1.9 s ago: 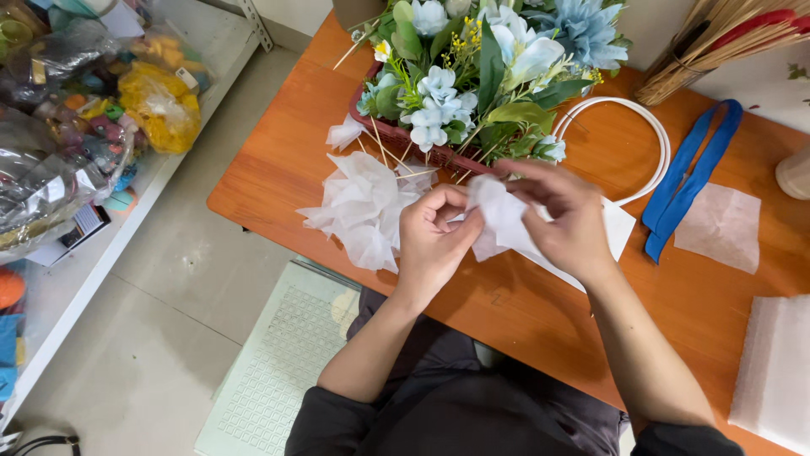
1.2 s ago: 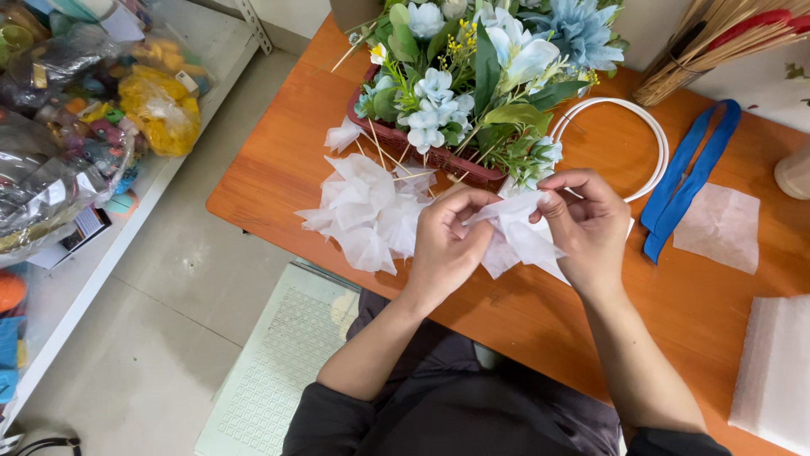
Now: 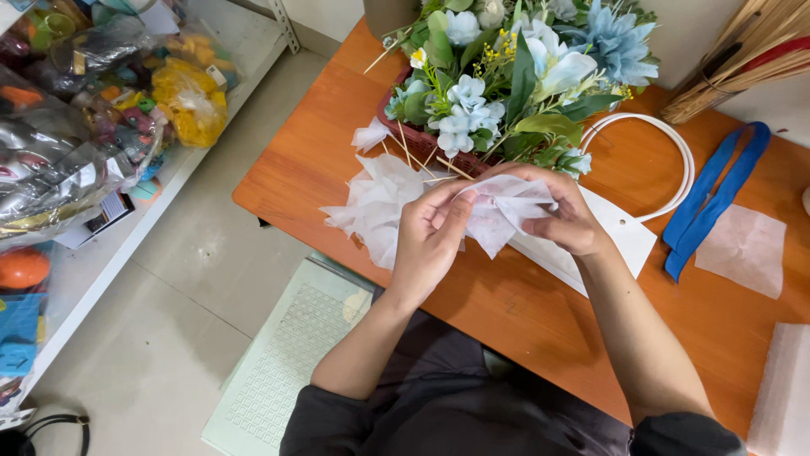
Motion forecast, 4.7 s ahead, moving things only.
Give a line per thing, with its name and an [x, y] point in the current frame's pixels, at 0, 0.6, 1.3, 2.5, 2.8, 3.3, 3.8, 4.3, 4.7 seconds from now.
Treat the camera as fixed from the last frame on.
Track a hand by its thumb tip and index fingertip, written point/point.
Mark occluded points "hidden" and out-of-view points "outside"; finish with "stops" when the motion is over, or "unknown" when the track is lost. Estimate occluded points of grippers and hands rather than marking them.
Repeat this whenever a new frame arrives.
white tissue flower on a stick: [502, 209] [442, 204] [473, 193] stops
square of white tissue: [742, 248] [742, 248] [750, 240] [808, 244] [764, 223] [686, 218] [661, 203] [668, 187] [673, 180]
left hand: [469, 195]/[483, 188] [330, 201]/[311, 180] [637, 293]/[642, 295] [743, 240]/[756, 222] [737, 202]/[754, 192] [667, 207]/[671, 198] [637, 200]/[638, 199] [632, 197]/[634, 194] [637, 202]/[639, 196]
right hand: [521, 230]/[490, 187] [456, 186]/[461, 154] [707, 269]/[744, 251] [804, 252]/outside [800, 230]/[773, 204] [687, 207]/[688, 201] [670, 213]/[669, 204] [728, 212]/[718, 187] [686, 214]/[699, 214]

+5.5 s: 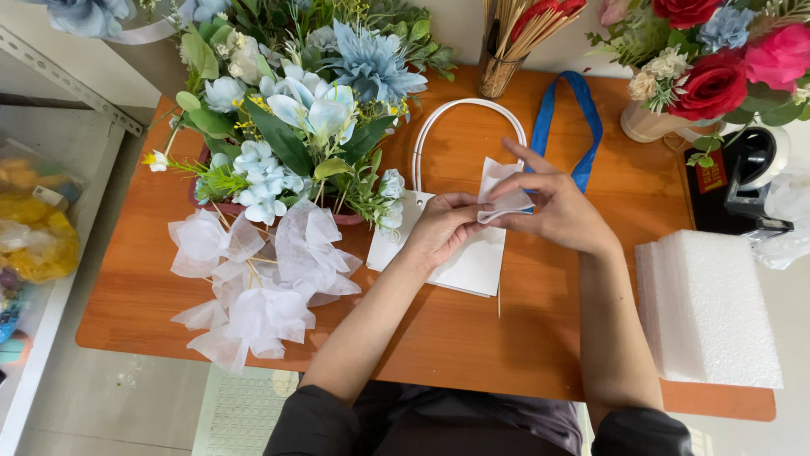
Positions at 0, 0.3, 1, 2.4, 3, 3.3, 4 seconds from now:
square of white tissue: [502, 193] [500, 199] [509, 199] [518, 214] [518, 195] [512, 189] [515, 196]
right hand: [490, 227]/[488, 198] [499, 212]/[504, 199] [517, 206]/[515, 198] [537, 208]/[527, 202] [517, 205]/[517, 169] [522, 181]/[531, 146] [519, 211]/[509, 181]

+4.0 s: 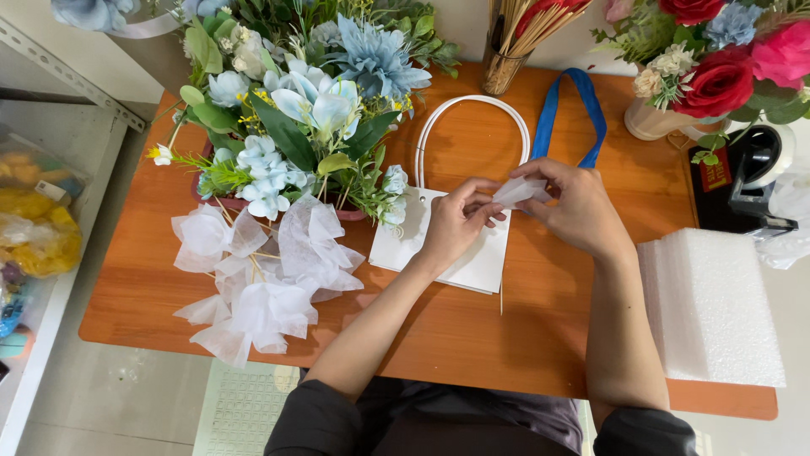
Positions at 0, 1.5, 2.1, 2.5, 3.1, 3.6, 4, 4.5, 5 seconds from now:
square of white tissue: [519, 193] [491, 170] [493, 168] [502, 180] [506, 183] stops
thin wooden stick: [501, 299] [524, 280] [519, 278] [514, 229] stops
left hand: [501, 204]/[501, 192] [491, 195]/[489, 190] [493, 194]/[493, 191] [508, 206]/[507, 203] [510, 209]/[511, 204] [517, 214]/[517, 208] stops
right hand: [523, 207]/[513, 177] [525, 307]/[537, 310] [539, 297]/[544, 292] [523, 245]/[518, 239] [517, 243]/[512, 237] [519, 245]/[513, 240] stops

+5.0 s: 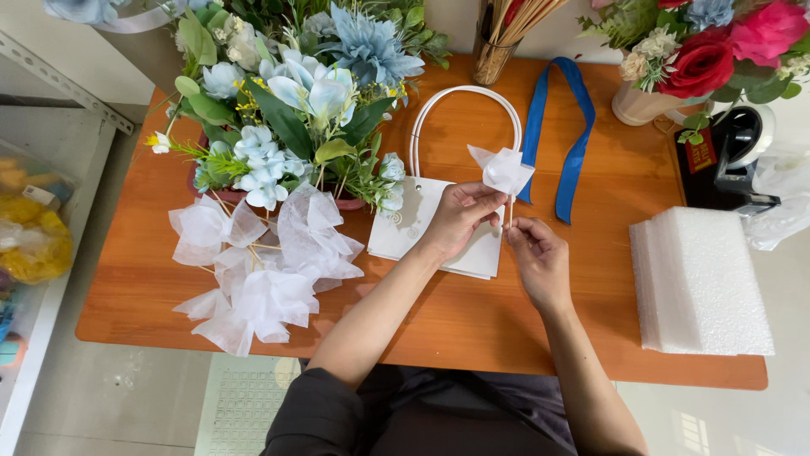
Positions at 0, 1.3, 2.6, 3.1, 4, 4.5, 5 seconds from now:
square of white tissue: [502, 171] [534, 183] [533, 180] [538, 185] [542, 201] [538, 193] [534, 197]
thin wooden stick: [510, 213] [487, 236] hidden hidden hidden hidden hidden
left hand: [508, 197]/[510, 193] [513, 207]/[513, 203] [511, 211]/[510, 200] [511, 208]/[510, 195] [513, 211]/[515, 205] [502, 208]/[506, 203] [508, 213]/[516, 206]
right hand: [511, 229]/[504, 228] [514, 208]/[519, 198] [523, 197]/[528, 188] [518, 200]/[531, 188] [529, 209]/[528, 200] [563, 156]/[538, 153] [526, 213]/[517, 210]

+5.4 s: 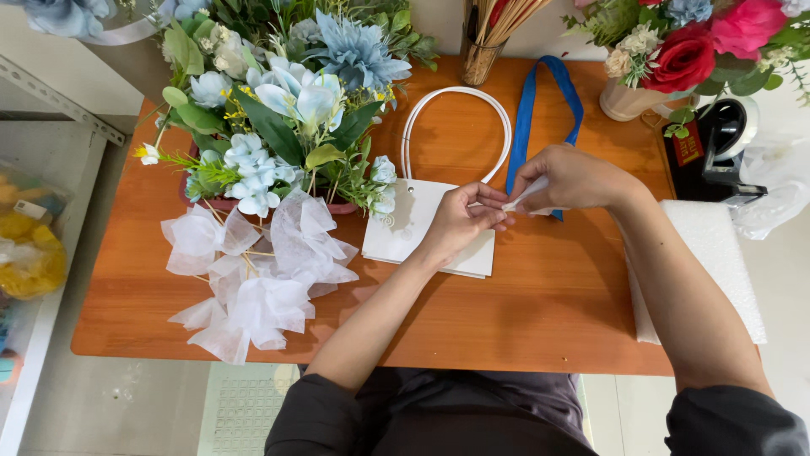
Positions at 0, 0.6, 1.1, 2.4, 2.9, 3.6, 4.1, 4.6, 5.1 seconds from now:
square of white tissue: [530, 196] [537, 205] [538, 205] [493, 165] [486, 163] [478, 155] [480, 148] [504, 159] [523, 160]
thin wooden stick: hidden hidden hidden [482, 217] [480, 216] [481, 210] [473, 195] hidden hidden
piece of clear tape: hidden hidden hidden hidden hidden [739, 203] [737, 250] [532, 204] hidden
left hand: [504, 215]/[506, 198] [506, 211]/[505, 206] [506, 216]/[510, 210] [490, 190]/[489, 199] [483, 188]/[481, 195] [480, 184]/[480, 191] [473, 179]/[472, 186] [489, 193]/[489, 191] [490, 193]/[491, 193]
right hand: [525, 214]/[514, 210] [515, 196]/[510, 200] [517, 208]/[514, 209] [785, 178]/[773, 180] [753, 166]/[750, 169] [755, 196]/[758, 214] [742, 243]/[745, 257] [541, 209]/[538, 211] [493, 195]/[495, 200]

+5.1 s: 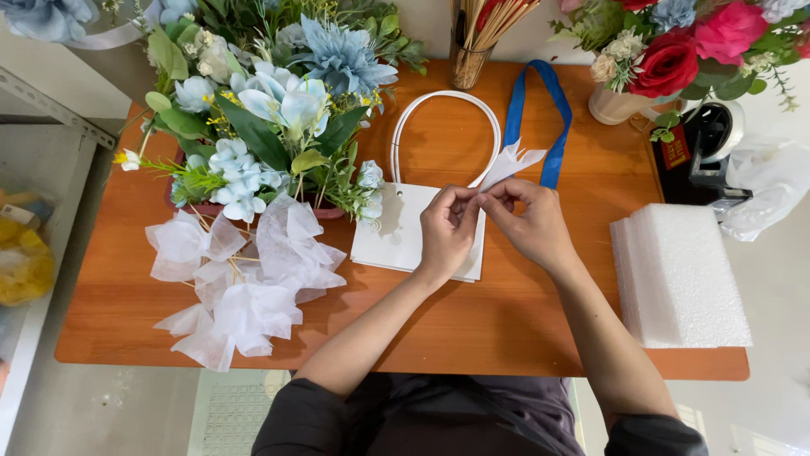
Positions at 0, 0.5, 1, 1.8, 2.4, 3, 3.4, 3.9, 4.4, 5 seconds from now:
left hand: [477, 197]/[478, 197] [474, 199]/[484, 200] [477, 198]/[488, 201] [474, 198]/[465, 173] [474, 199]/[479, 195] [479, 200]/[485, 199] [488, 204]/[487, 187] [476, 201]/[485, 199] [480, 204]/[488, 204] [500, 212]/[488, 187]
right hand: [479, 199]/[482, 205] [486, 199]/[490, 202] [484, 201]/[493, 201] [481, 199]/[492, 210] [483, 196]/[493, 210] [485, 198]/[498, 207] [491, 191]/[497, 203] [480, 196]/[489, 201] [489, 202]/[491, 199] [499, 197]/[502, 195]

